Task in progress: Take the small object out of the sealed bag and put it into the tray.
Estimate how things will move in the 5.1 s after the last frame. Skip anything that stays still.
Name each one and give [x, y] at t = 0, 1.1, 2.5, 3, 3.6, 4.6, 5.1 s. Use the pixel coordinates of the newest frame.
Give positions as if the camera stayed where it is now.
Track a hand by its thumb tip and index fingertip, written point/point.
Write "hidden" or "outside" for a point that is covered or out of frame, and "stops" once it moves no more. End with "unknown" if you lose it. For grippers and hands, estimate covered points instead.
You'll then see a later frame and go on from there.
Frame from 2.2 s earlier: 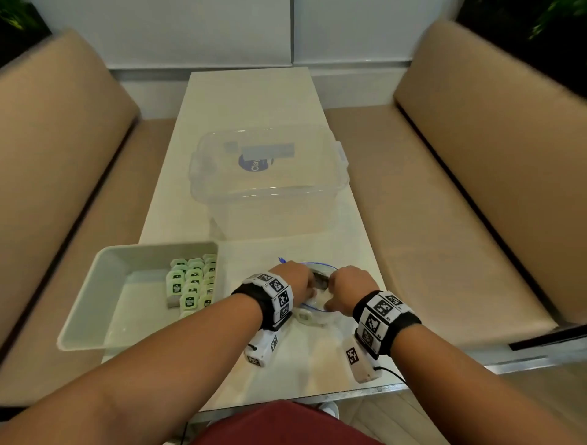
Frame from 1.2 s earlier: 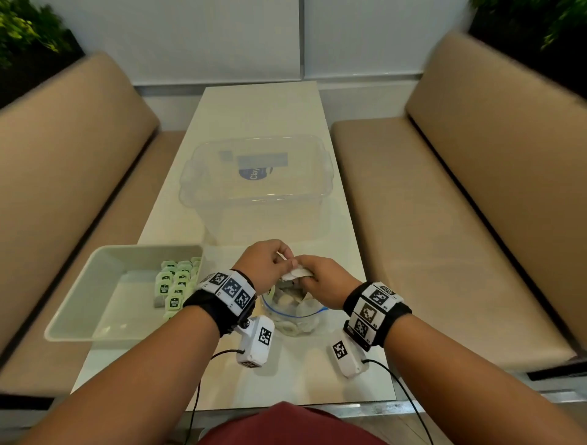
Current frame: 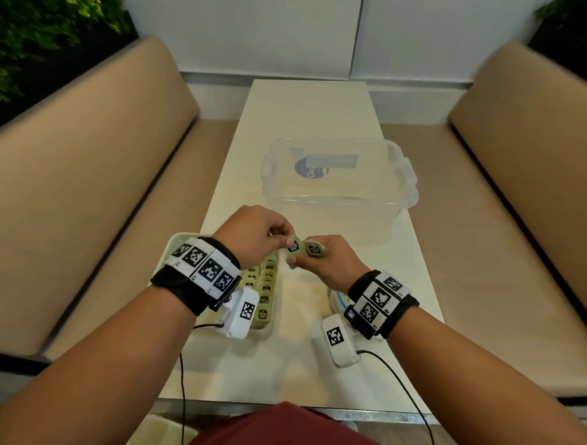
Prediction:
clear zip bag with blue seal: [340, 301] [340, 301] [340, 301] [340, 301] [340, 301] [369, 297] [365, 294]
small pale green packet: [293, 245] [214, 281] [221, 285] hidden hidden hidden hidden
small pale green packet: [314, 248] [283, 243] [232, 269] [230, 296] hidden [229, 295] [229, 295]
left hand: [293, 240]/[293, 239] [220, 279]/[220, 275] [228, 260]/[228, 255] [230, 290]/[227, 281] [327, 258]/[326, 259] [342, 270]/[356, 273] [344, 286]/[351, 263]
right hand: [286, 257]/[295, 264] [281, 252]/[281, 252] [248, 260]/[257, 247] [275, 276]/[281, 252] [357, 264]/[354, 254] [401, 280]/[393, 280] [391, 288]/[381, 271]

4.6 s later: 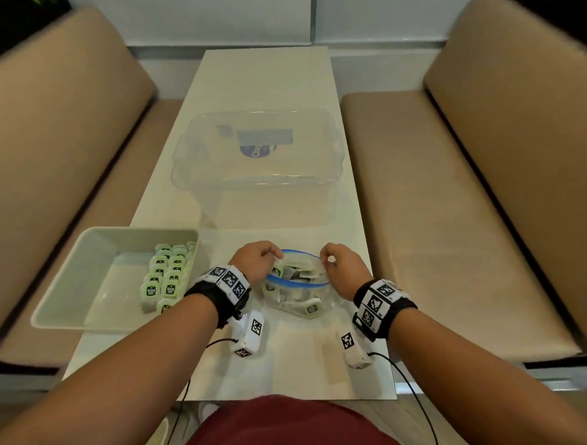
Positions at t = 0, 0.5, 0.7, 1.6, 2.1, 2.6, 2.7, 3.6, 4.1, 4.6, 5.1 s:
clear zip bag with blue seal: [298, 284] [291, 283] [288, 282] [282, 280] [283, 281] [257, 275] stops
small pale green packet: hidden hidden hidden hidden [267, 285] [236, 243] [212, 240] [107, 245] [134, 308] [123, 301] [123, 301]
small pale green packet: hidden hidden hidden [278, 264] [301, 246] [259, 242] [236, 239] [175, 243] [179, 259] [171, 265] [147, 266]
left hand: [269, 258]/[282, 261] [267, 276]/[273, 251] [261, 284]/[267, 267] [275, 252]/[277, 254] [262, 282]/[269, 276] [238, 237]/[240, 237] [217, 232]/[219, 231] [117, 236]/[120, 238] [135, 300]/[139, 298] [144, 288]/[151, 271] [140, 264]/[146, 261]
right hand: [332, 264]/[321, 266] [320, 274]/[313, 256] [311, 284]/[311, 255] [285, 268]/[288, 240] [305, 253]/[295, 259] [235, 254]/[236, 240] [213, 251]/[214, 243] [167, 252]/[163, 242] [176, 265]/[172, 265] [166, 276]/[168, 270] [141, 279]/[147, 266]

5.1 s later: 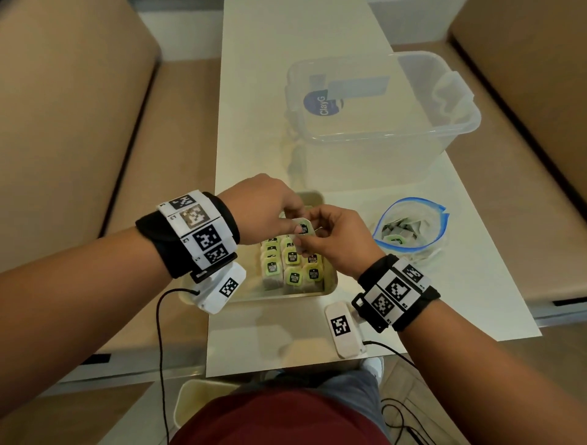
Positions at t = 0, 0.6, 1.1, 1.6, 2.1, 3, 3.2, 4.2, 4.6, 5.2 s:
clear zip bag with blue seal: [410, 228] [410, 228] [410, 228] [420, 232] [420, 236] [427, 236] [436, 235] [426, 224] stops
small pale green packet: [304, 228] [272, 280] stops
small pale green packet: hidden hidden hidden hidden hidden hidden hidden [361, 173] [249, 222] [255, 220]
small pale green packet: hidden hidden hidden hidden hidden [467, 213] [473, 211] [386, 175] [327, 190] [314, 203]
left hand: [303, 225]/[301, 222] [271, 278]/[272, 269] [299, 244]/[281, 238] [406, 230]/[402, 233] [401, 235]/[399, 234] [420, 223]/[416, 219] [428, 201]/[424, 205] [347, 189]/[345, 186] [248, 231]/[236, 237] [255, 234]/[239, 239]
right hand: [296, 242]/[299, 228] [327, 229]/[330, 219] [355, 207]/[354, 211] [432, 240]/[444, 224] [435, 247]/[439, 229] [467, 218]/[466, 218] [475, 219]/[469, 214] [373, 175]/[368, 179] [324, 195]/[323, 203] [314, 204]/[310, 216]

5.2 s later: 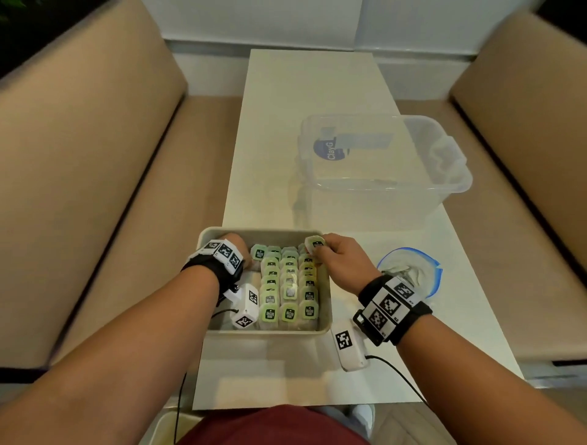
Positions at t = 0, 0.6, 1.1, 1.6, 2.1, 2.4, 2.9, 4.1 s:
clear zip bag with blue seal: [410, 272] [410, 272] [410, 272] [410, 272] [410, 272] [414, 282] [424, 291] [414, 276]
small pale green packet: [316, 243] [291, 224] [264, 233] [255, 261] stops
left hand: [256, 267]/[241, 269] [287, 232]/[280, 230] [263, 244]/[250, 250] [240, 264]/[231, 267] [262, 245]/[251, 249] [385, 244]/[382, 242] [401, 291]/[388, 286] [417, 275]/[408, 284]
right hand: [315, 245]/[311, 256] [289, 229]/[290, 227] [299, 229]/[299, 223] [325, 251]/[324, 236] [354, 243]/[346, 230] [415, 265]/[412, 258] [424, 307]/[439, 314] [457, 265]/[454, 270]

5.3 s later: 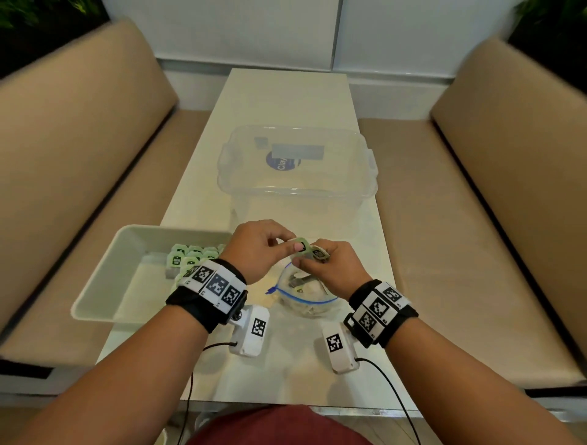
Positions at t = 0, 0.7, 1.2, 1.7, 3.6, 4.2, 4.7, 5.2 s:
clear zip bag with blue seal: [305, 291] [305, 291] [305, 291] [305, 291] [305, 291] [314, 294] [324, 283] [324, 288]
small pale green packet: [302, 247] [186, 224] [157, 267] hidden hidden hidden hidden hidden
small pale green packet: [319, 252] [239, 230] [228, 235] [229, 246] [172, 274] stops
left hand: [301, 244]/[297, 245] [187, 221]/[185, 221] [156, 268]/[156, 259] [164, 262]/[162, 256] [173, 246]/[172, 243] [296, 282]/[296, 271] [298, 259]/[298, 252] [304, 294]/[301, 266]
right hand: [296, 263]/[302, 264] [200, 231]/[198, 232] [201, 237]/[202, 241] [210, 245]/[204, 246] [228, 250]/[246, 238] [326, 276]/[326, 270] [340, 265]/[344, 259] [333, 303]/[335, 273]

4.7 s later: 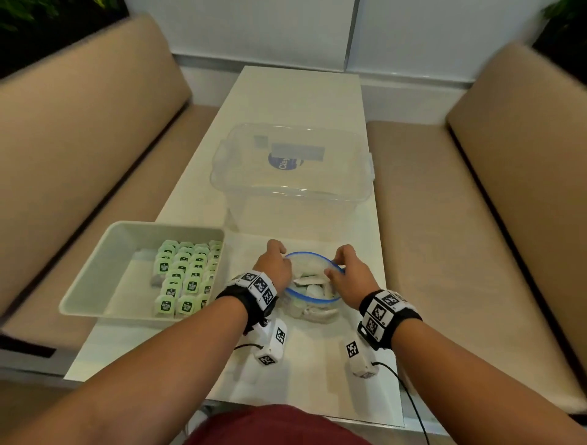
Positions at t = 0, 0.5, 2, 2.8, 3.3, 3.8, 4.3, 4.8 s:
small pale green packet: hidden hidden [315, 299] [289, 245] [178, 215] [131, 282] [137, 275] [137, 275]
small pale green packet: hidden hidden [354, 266] [319, 242] [236, 230] [185, 224] [184, 227] [173, 221]
left hand: [287, 260]/[287, 254] [291, 296]/[291, 267] [309, 302]/[314, 285] [294, 242]/[291, 237] [186, 206]/[188, 207] [139, 281]/[143, 274] [173, 244]/[160, 242] [162, 207]/[164, 210]
right hand: [329, 269]/[333, 263] [318, 307]/[325, 276] [355, 269]/[354, 270] [292, 247]/[296, 235] [219, 233]/[224, 227] [180, 226]/[182, 228] [177, 233]/[178, 234] [166, 220]/[162, 221]

